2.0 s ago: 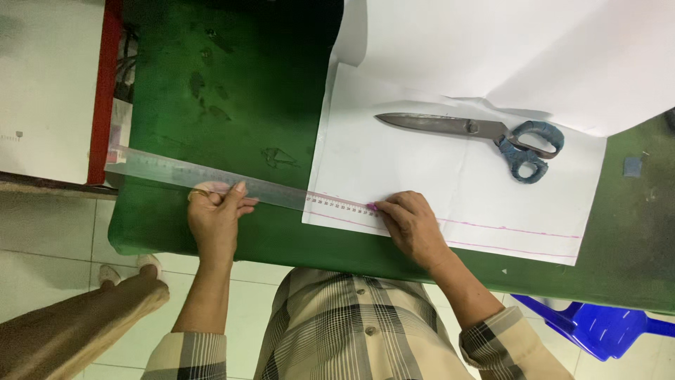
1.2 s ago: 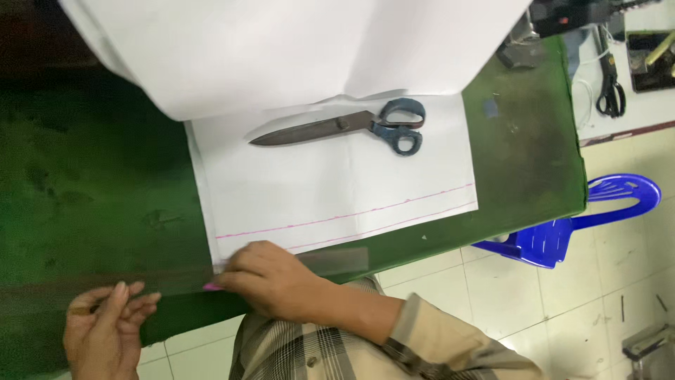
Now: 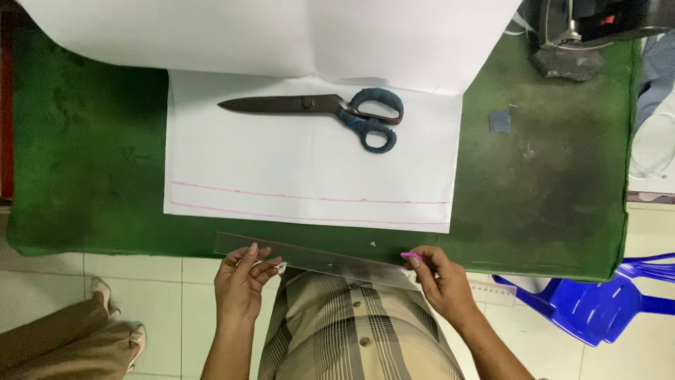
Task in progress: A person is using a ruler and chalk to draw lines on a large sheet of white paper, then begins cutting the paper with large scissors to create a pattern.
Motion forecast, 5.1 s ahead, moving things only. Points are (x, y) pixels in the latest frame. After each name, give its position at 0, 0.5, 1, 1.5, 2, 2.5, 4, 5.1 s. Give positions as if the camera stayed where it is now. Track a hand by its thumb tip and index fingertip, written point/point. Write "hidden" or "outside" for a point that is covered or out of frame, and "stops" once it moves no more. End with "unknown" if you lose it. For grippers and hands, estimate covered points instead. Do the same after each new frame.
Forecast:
clear plastic ruler: (364, 270) (328, 262) (369, 206) (367, 194) (380, 213) (384, 257) (448, 272) (375, 193)
pink tailor's chalk: (410, 255) (381, 258) (405, 210) (404, 200) (410, 223) (428, 284) (461, 204) (443, 299)
left hand: (254, 246)/(251, 251) (226, 230)/(222, 233) (334, 246)/(323, 208) (255, 217)/(225, 186) (226, 208)/(227, 219) (328, 202)/(324, 198) (444, 216)/(433, 209) (356, 148)/(337, 142)
right hand: (413, 261)/(410, 254) (386, 265)/(382, 258) (408, 212)/(409, 212) (411, 195)/(412, 196) (416, 223)/(416, 220) (434, 289)/(429, 284) (461, 206)/(465, 201) (453, 304)/(447, 299)

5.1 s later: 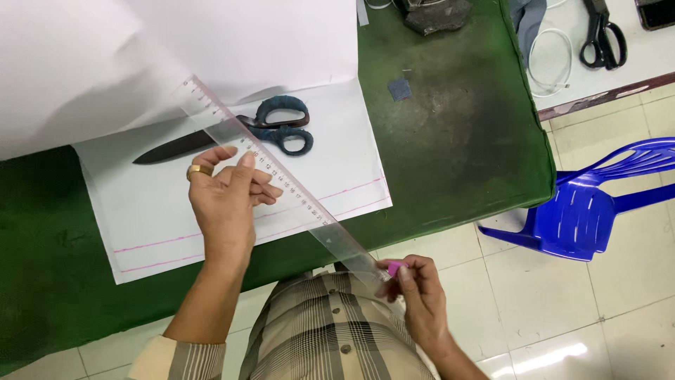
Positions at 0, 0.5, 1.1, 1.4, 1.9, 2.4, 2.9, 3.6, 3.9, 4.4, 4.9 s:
clear plastic ruler: (290, 192) (246, 196) (222, 220) (230, 217) (231, 215) (231, 213) (383, 135) (370, 250) (371, 247) (343, 236) outside
pink tailor's chalk: (395, 267) (399, 239) (383, 231) (369, 194) (362, 191) (378, 225) (449, 245) (375, 206) (359, 182) (408, 280) (234, 285)
left hand: (252, 158)/(234, 159) (258, 193)/(238, 185) (276, 201)/(258, 201) (276, 203)/(259, 202) (275, 202)/(258, 203) (274, 202)/(257, 202) (376, 176)/(376, 170) (348, 200)/(335, 192) (351, 200)/(339, 194) (308, 207)/(295, 204) outside
right hand: (404, 268)/(399, 266) (409, 244)/(404, 239) (383, 235)/(386, 231) (367, 196)/(372, 198) (362, 193)/(366, 194) (371, 226)/(379, 231) (443, 251)/(445, 253) (373, 211)/(376, 208) (359, 184)/(362, 175) (414, 278)/(412, 277) (241, 289)/(234, 280)

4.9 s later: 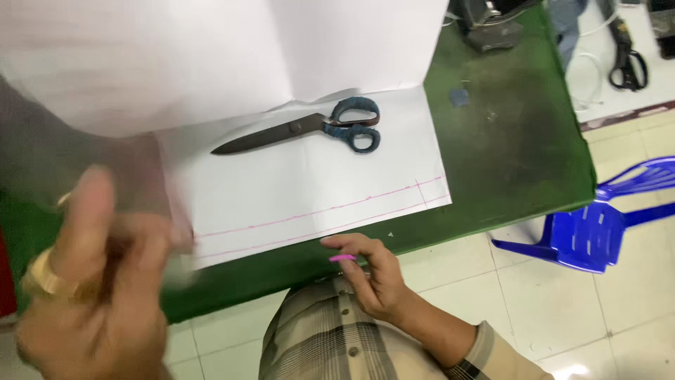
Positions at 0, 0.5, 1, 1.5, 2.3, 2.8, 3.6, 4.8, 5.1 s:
clear plastic ruler: (105, 179) (271, 219) (273, 219) (272, 214) (304, 204) (307, 203) (299, 205) stops
pink tailor's chalk: (342, 258) (375, 220) (378, 212) (384, 206) (291, 227) (294, 219) (291, 219) (181, 256) (162, 270)
left hand: (182, 225)/(160, 194) (296, 215)/(300, 200) (297, 217)/(301, 202) (217, 237)/(220, 219) (205, 235)/(201, 210) (184, 240)/(181, 220) (172, 241)/(169, 221) stops
right hand: (349, 261)/(342, 253) (370, 218)/(379, 207) (373, 209)/(382, 207) (375, 203)/(384, 196) (284, 228)/(292, 218) (281, 226)/(293, 224) (282, 221)/(296, 220) (171, 262)/(181, 258) (155, 272)/(161, 267)

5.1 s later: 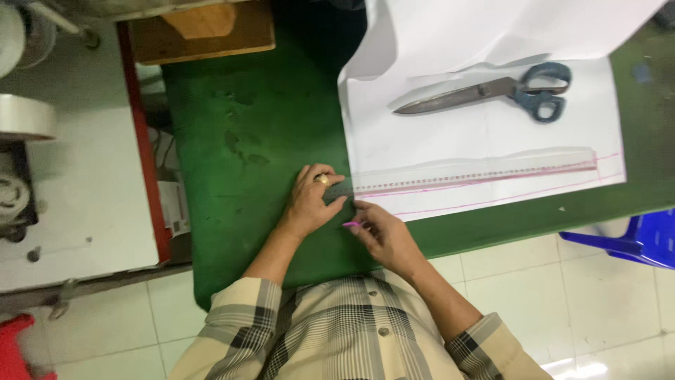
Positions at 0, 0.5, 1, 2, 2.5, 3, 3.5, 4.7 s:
clear plastic ruler: (461, 175) (457, 179) (429, 151) stops
pink tailor's chalk: (352, 225) (479, 163) (499, 125) stops
large scissors with blue handles: (489, 90) (489, 90) (489, 90) (504, 94) outside outside outside outside
left hand: (343, 198)/(342, 180) (394, 196)/(389, 170) (407, 188)/(398, 174) (563, 166)/(509, 157) (588, 174)/(542, 154) (579, 173)/(537, 153) (613, 169)/(574, 157) (597, 178)/(575, 157)
right hand: (354, 226)/(355, 222) (479, 164)/(482, 161) (541, 105)/(535, 91) (553, 113)/(544, 95) outside outside outside outside

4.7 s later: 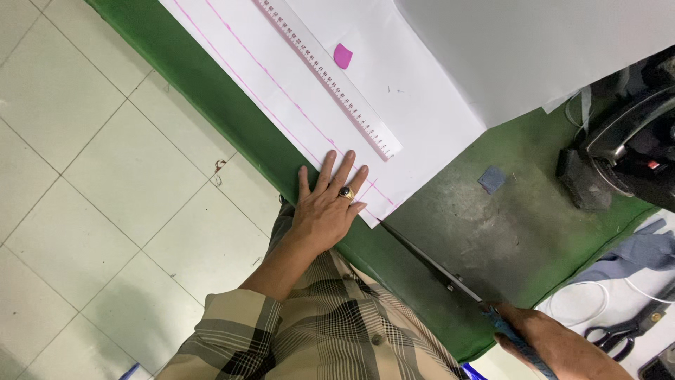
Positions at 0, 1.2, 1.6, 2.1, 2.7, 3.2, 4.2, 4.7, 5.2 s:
large scissors with blue handles: (461, 285) (457, 288) (443, 275) (430, 267) (421, 260) (415, 256) (386, 231) (380, 221) (370, 209)
left hand: (362, 204)/(366, 166) (353, 187)/(359, 168) (350, 183)/(358, 167) (339, 170)/(350, 155) (330, 161)/(340, 149) (316, 142)/(322, 121) (298, 134)/(305, 105) (290, 115)/(306, 108) (276, 108)/(300, 100)
right hand: (488, 331)/(476, 315) (486, 334)/(473, 328) (483, 326)/(473, 313) (465, 318)/(463, 312) (448, 313)/(446, 311) (445, 309)/(443, 309) (417, 286)/(420, 284) (410, 280)/(409, 277) (407, 266)/(404, 268)

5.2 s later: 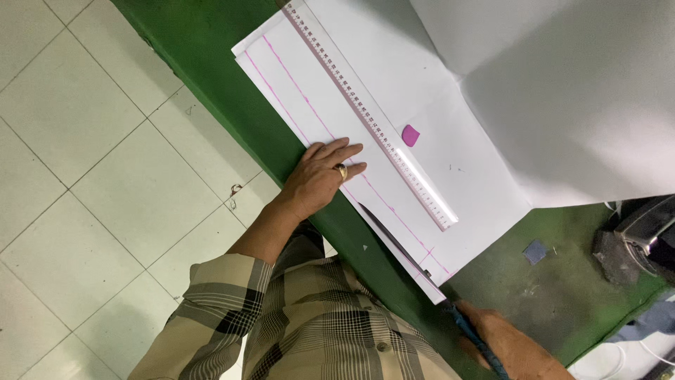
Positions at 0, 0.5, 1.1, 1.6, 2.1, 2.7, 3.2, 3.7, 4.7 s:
large scissors with blue handles: (429, 278) (416, 264) (405, 254) (404, 253) (394, 244) (388, 239) (383, 234) (375, 227) (364, 213)
left hand: (341, 173)/(364, 167) (333, 174)/(361, 164) (328, 148)/(338, 133) (329, 149)/(339, 133) (329, 150)/(338, 134) (332, 134)/(336, 113) (319, 94)/(316, 80) (307, 87)/(304, 70) (275, 59)/(292, 74)
right hand: (461, 334)/(458, 335) (448, 328)/(433, 313) (435, 313)/(424, 297) (437, 313)/(419, 292) (438, 306)/(406, 273) (421, 301)/(404, 276) (411, 288)/(401, 285) (414, 286)/(391, 263) (397, 269)/(379, 256)

